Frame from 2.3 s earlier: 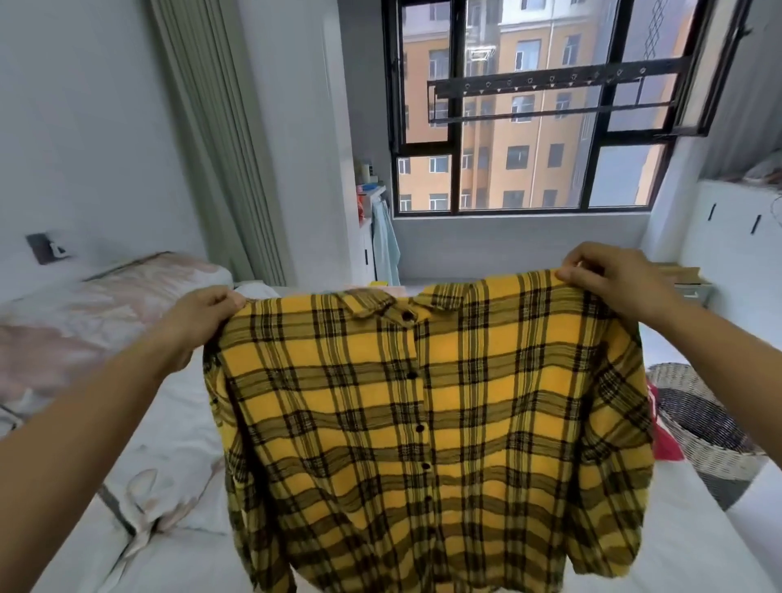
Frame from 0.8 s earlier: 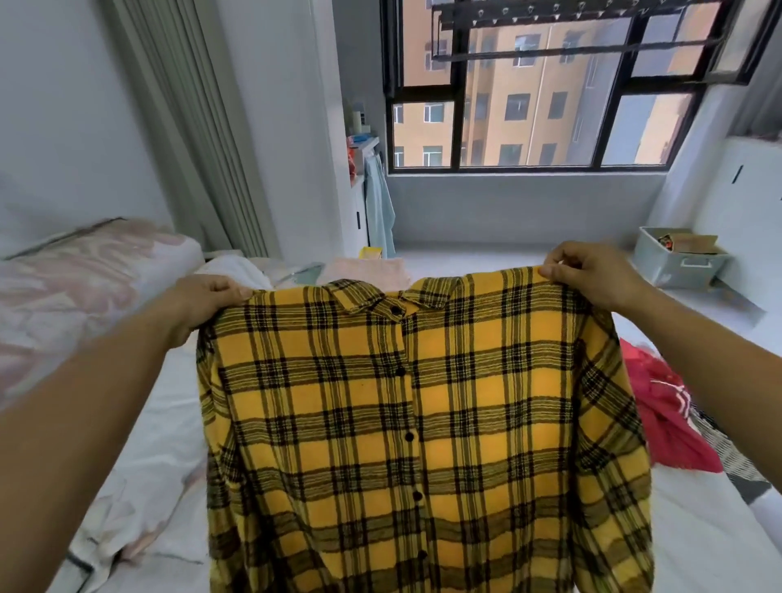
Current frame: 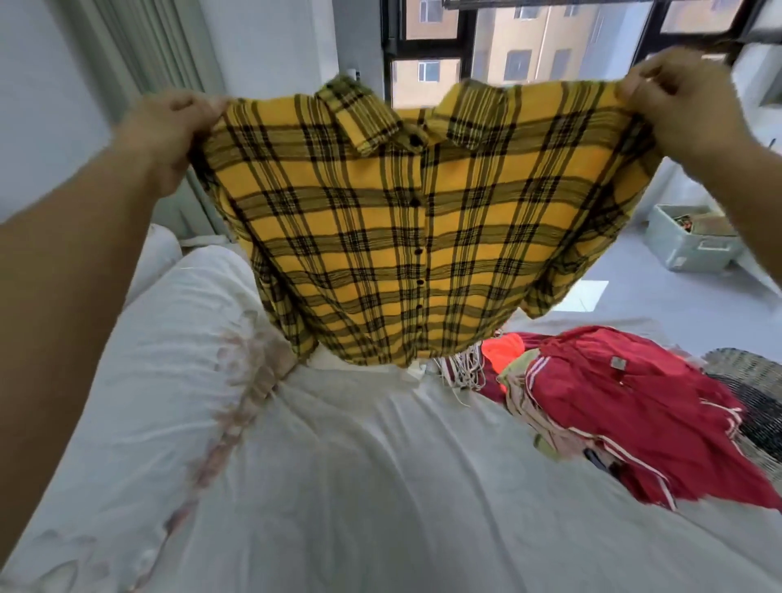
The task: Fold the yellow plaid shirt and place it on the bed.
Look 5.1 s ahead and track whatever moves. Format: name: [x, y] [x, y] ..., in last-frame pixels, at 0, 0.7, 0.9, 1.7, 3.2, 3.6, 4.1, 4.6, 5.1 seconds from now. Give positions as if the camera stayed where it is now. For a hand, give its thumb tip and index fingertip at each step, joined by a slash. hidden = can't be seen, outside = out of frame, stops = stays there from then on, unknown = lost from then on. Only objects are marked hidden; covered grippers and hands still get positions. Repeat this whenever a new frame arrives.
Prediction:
yellow plaid shirt: [419, 232] [430, 506] [422, 531] [407, 513] [432, 453] [438, 470] [448, 468] [448, 470] [440, 466]
left hand: [227, 100]/[225, 107] outside outside [252, 544]/[245, 557] [440, 459]/[448, 449] [372, 399]/[365, 410] [412, 427]/[395, 408] [441, 396]/[422, 378] [372, 389]/[354, 392]
right hand: [621, 78]/[608, 89] [550, 587]/outside outside [438, 505]/[436, 493] [433, 442]/[431, 451] [490, 456]/[486, 467] [522, 477]/[506, 475] [513, 475]/[494, 472] [499, 469]/[474, 462]

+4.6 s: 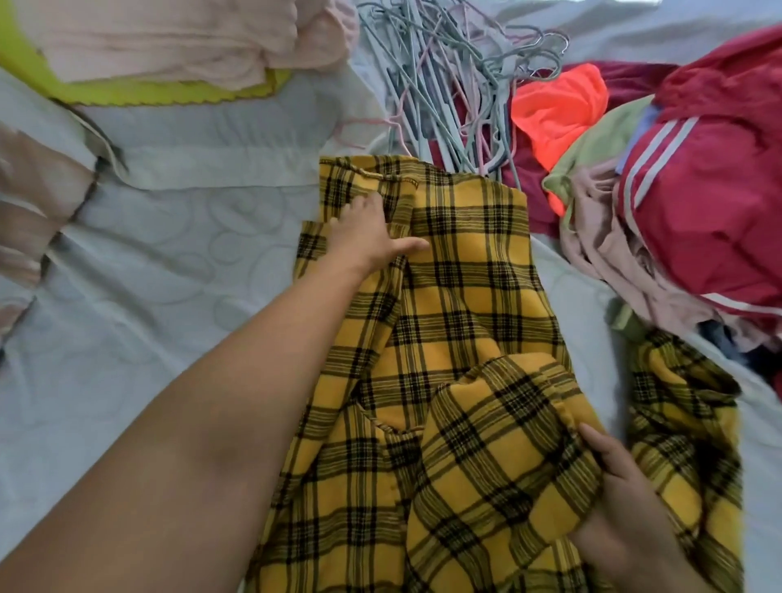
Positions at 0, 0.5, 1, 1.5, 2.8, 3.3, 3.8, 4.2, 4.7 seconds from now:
yellow plaid shirt: [434, 403] [419, 400] [416, 407] [396, 413] [402, 440] [414, 440] [426, 435] [436, 462] [431, 517]
left hand: [419, 239]/[377, 198] [254, 243]/[217, 251] [303, 262]/[284, 283] [157, 250]/[173, 255] [223, 495]/[302, 487] outside outside outside [574, 541]/[508, 471]
right hand: [578, 422]/[532, 402] [555, 425]/[493, 399] [516, 470]/[447, 405] [585, 438]/[509, 396] [250, 225]/[298, 234] [382, 499]/[413, 479] [458, 521]/[465, 502] [678, 471]/[686, 453] outside/[487, 549]

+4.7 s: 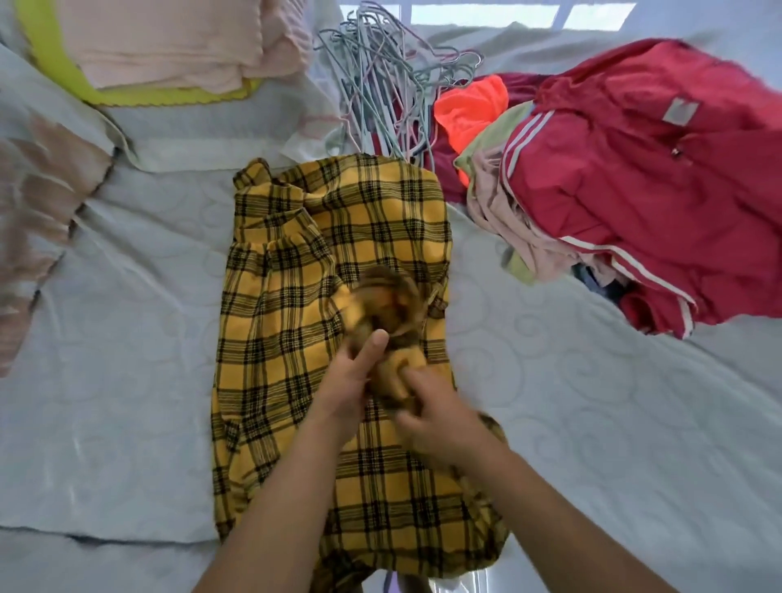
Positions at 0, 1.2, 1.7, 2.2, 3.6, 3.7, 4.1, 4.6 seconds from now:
yellow plaid shirt: [336, 355] [294, 366] [242, 397] [224, 473] [298, 399] [294, 405] [261, 428] [291, 390]
right hand: [384, 403]/[373, 377] [310, 300]/[316, 277] [263, 491]/[266, 461] outside [349, 556]/[344, 512] [347, 570]/[345, 535] [338, 465]/[326, 475] [340, 482]/[348, 489]

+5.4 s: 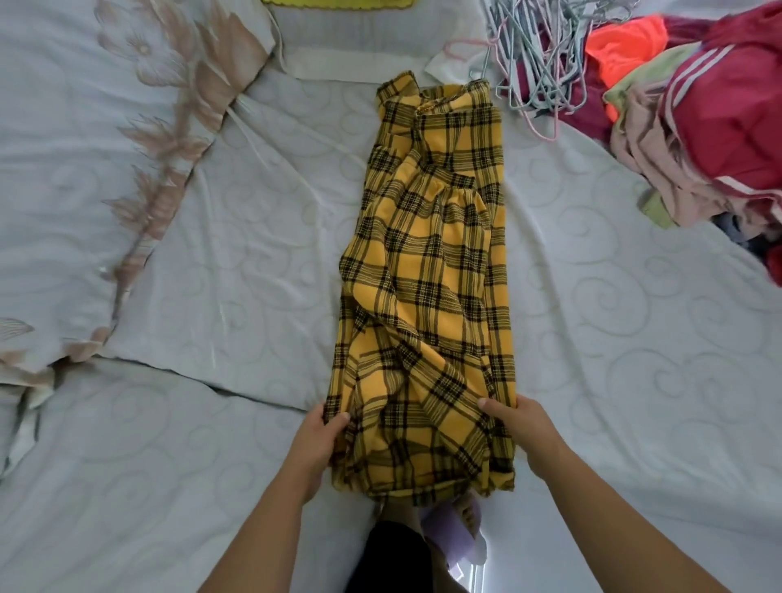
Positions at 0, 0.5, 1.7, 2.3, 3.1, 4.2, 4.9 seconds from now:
yellow plaid shirt: [425, 300] [435, 272] [430, 177] [436, 182] [432, 176] [413, 232] [346, 159]
left hand: [347, 413]/[352, 402] [335, 275]/[352, 290] [366, 104]/[361, 109] [371, 165]/[375, 180] [385, 119]/[383, 136] [376, 213]/[362, 220] [261, 154]/[233, 164]
right hand: [478, 400]/[478, 402] [510, 303]/[491, 317] [510, 65]/[521, 60] [504, 191]/[512, 197] [484, 137]/[478, 155] [458, 245]/[465, 249] [397, 176]/[412, 191]

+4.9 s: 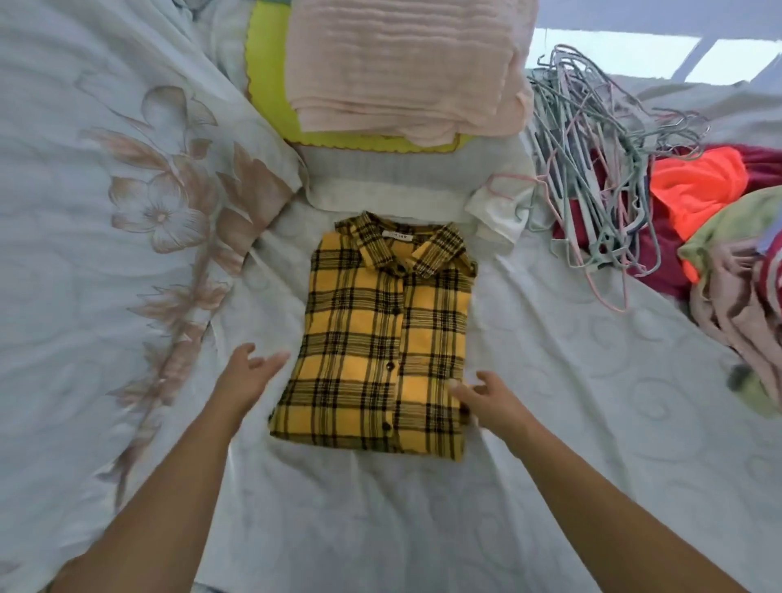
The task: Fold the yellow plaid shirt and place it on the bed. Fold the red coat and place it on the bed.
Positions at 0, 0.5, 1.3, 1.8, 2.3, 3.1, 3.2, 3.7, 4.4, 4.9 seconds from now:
yellow plaid shirt: [381, 342] [360, 352] [395, 351] stops
red hooded coat with white stripes: [772, 269] [772, 269] [772, 269] [772, 269] outside outside outside outside outside hidden
left hand: [285, 342]/[254, 337] [268, 395]/[261, 390] [351, 412]/[345, 377] [410, 402]/[401, 390] [738, 506]/[765, 523] outside outside outside outside unknown
right hand: [444, 375]/[458, 375] [413, 436]/[413, 430] [407, 441]/[401, 437] [629, 380]/[619, 382] outside outside outside outside outside unknown

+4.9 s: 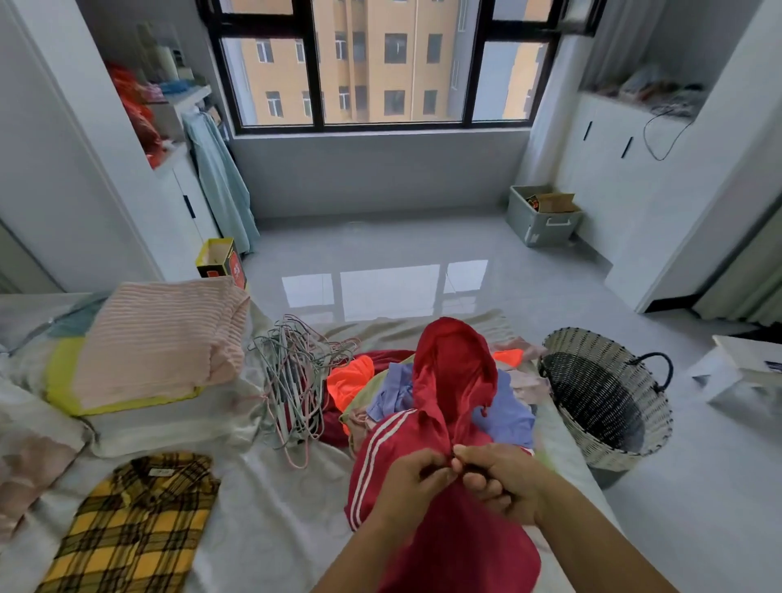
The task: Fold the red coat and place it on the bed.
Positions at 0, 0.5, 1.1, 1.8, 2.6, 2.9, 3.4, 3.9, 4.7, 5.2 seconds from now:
red hooded coat with white stripes: [446, 471] [438, 491] [431, 500] [416, 525] [345, 519] [361, 559] [357, 565] [351, 562] [350, 575] [351, 578]
left hand: [457, 469]/[460, 478] [445, 468]/[439, 474] [436, 492]/[431, 494] [382, 448]/[398, 444] [205, 511]/[255, 451] [294, 473]/[271, 443] [346, 571]/[351, 565] [358, 578]/[355, 562] [337, 559]/[322, 583] [372, 532]/[355, 547]
right hand: [453, 445]/[456, 468] [431, 463]/[441, 470] [438, 465]/[443, 476] [423, 478]/[422, 511] [452, 499]/[436, 464] [414, 463]/[427, 439] [353, 543]/[358, 553] [345, 562]/[345, 573] outside [346, 583]/outside

